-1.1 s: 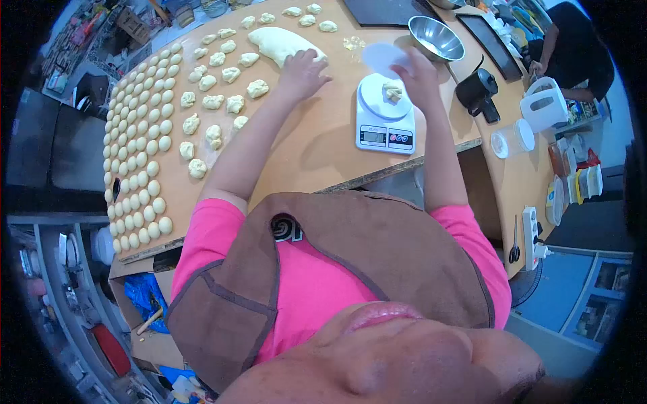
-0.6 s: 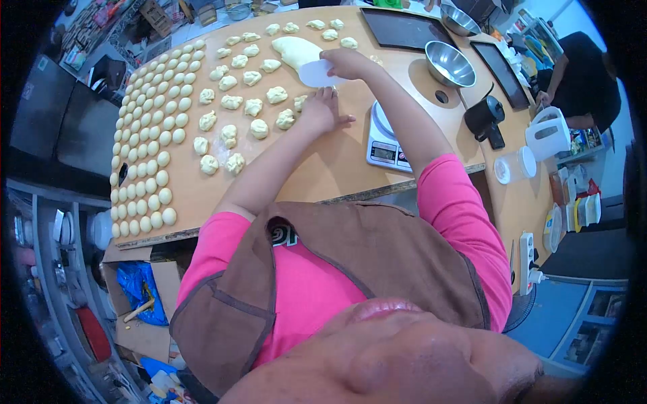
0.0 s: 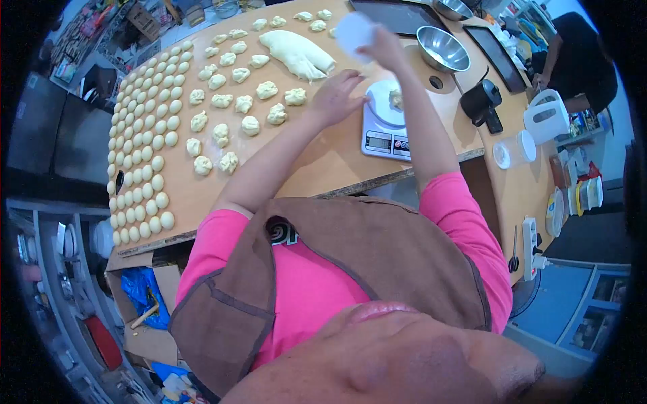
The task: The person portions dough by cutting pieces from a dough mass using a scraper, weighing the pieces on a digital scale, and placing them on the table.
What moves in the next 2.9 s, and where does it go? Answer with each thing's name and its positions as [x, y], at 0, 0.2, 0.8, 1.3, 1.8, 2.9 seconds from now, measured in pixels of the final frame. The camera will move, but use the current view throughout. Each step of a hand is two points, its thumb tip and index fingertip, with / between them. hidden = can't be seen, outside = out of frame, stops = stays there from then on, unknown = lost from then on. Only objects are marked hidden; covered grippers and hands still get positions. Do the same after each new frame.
white plastic dough scraper: [356, 35] [429, 36] [443, 79] [422, 87] [434, 89] [449, 94]
left hand: [367, 96]/[363, 75] [399, 118]/[402, 99] [392, 110]/[392, 80] [386, 117]/[394, 95] [397, 102]/[405, 79] [327, 58]/[327, 57]
right hand: [357, 48]/[371, 29] [417, 44]/[434, 34] [434, 85]/[460, 76] [416, 96]/[438, 72] [430, 97]/[454, 78] [442, 101]/[469, 86]

